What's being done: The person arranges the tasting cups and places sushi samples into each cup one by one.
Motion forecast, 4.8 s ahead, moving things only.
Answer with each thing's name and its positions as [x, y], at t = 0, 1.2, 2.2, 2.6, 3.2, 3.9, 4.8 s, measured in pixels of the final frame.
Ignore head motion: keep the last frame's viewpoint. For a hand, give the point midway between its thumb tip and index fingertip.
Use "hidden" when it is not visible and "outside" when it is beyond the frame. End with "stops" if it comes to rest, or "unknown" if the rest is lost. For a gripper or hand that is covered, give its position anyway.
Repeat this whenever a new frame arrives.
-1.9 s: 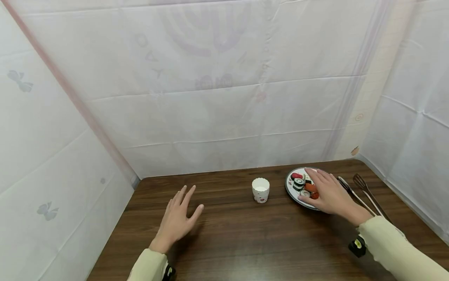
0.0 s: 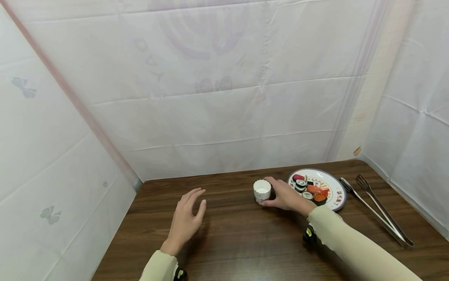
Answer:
white paper cup: hidden hidden [263, 189] [263, 189] [263, 188] [259, 180] [222, 182]
left hand: [200, 197] [239, 192] [255, 196] [256, 196] [256, 194] [251, 187] [216, 189]

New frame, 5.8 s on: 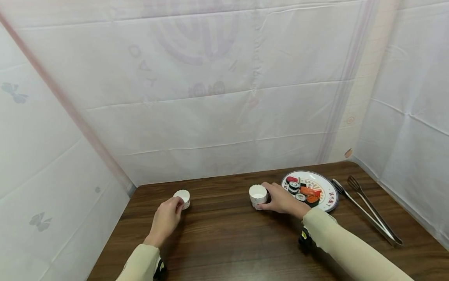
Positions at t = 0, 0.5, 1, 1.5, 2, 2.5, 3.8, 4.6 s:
stack of white paper cups: [258, 197] [260, 197] [262, 197] [263, 197] [262, 197] [263, 197] [266, 199] [267, 200]
white paper cup: [182, 198] [175, 206] [171, 208] stops
left hand: [177, 207] [169, 213] [164, 215] [164, 215] [164, 214] [172, 206] [219, 194] [238, 195]
right hand: [253, 198] [255, 197] [256, 198] [257, 199] [257, 199] [257, 199] [261, 201] [262, 202]

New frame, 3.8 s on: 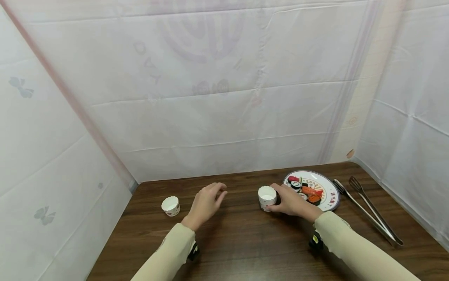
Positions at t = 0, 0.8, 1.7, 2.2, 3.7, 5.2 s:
white paper cup: hidden hidden hidden [272, 195] [271, 195] [234, 191]
left hand: [221, 192] [240, 194] [258, 198] [262, 202] [262, 203] [228, 198]

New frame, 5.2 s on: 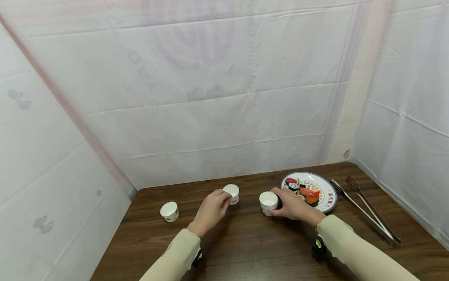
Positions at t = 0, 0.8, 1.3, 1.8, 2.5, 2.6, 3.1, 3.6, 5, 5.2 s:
stack of white paper cups: [269, 203] [269, 203] [269, 203] [269, 204] [269, 204] [269, 204] [270, 205] [271, 206] [276, 216] [277, 217]
white paper cup: [232, 194] [215, 201] [209, 204] stops
left hand: [225, 201] [208, 208] [201, 212] [203, 212] [204, 212] [205, 210] [212, 203] [227, 202] [257, 211] [264, 214]
right hand: [263, 205] [264, 206] [264, 206] [264, 206] [264, 205] [264, 206] [265, 207] [266, 208] [270, 218] [271, 218]

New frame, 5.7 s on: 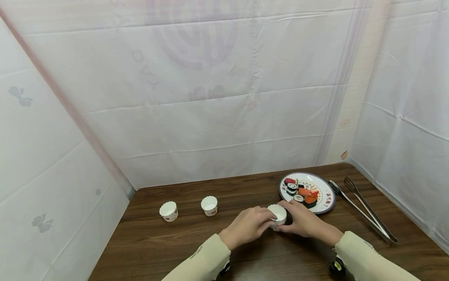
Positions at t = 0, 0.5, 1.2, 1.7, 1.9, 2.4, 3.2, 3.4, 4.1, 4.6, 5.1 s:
white paper cup: [278, 212] [278, 212] [278, 212] [278, 212] [278, 212] [276, 204] [258, 194] [254, 194] [247, 196] stops
left hand: [270, 223] [270, 222] [268, 223] [268, 222] [268, 222] [268, 212] [250, 201] [246, 201] [240, 201] [238, 203] [238, 204]

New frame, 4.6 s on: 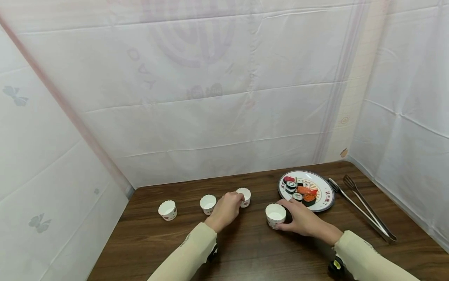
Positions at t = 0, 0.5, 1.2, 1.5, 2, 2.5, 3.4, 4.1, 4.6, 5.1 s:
left hand: [237, 202] [237, 203] [236, 204] [237, 202] [244, 201] [251, 204] [267, 214] [269, 222] stops

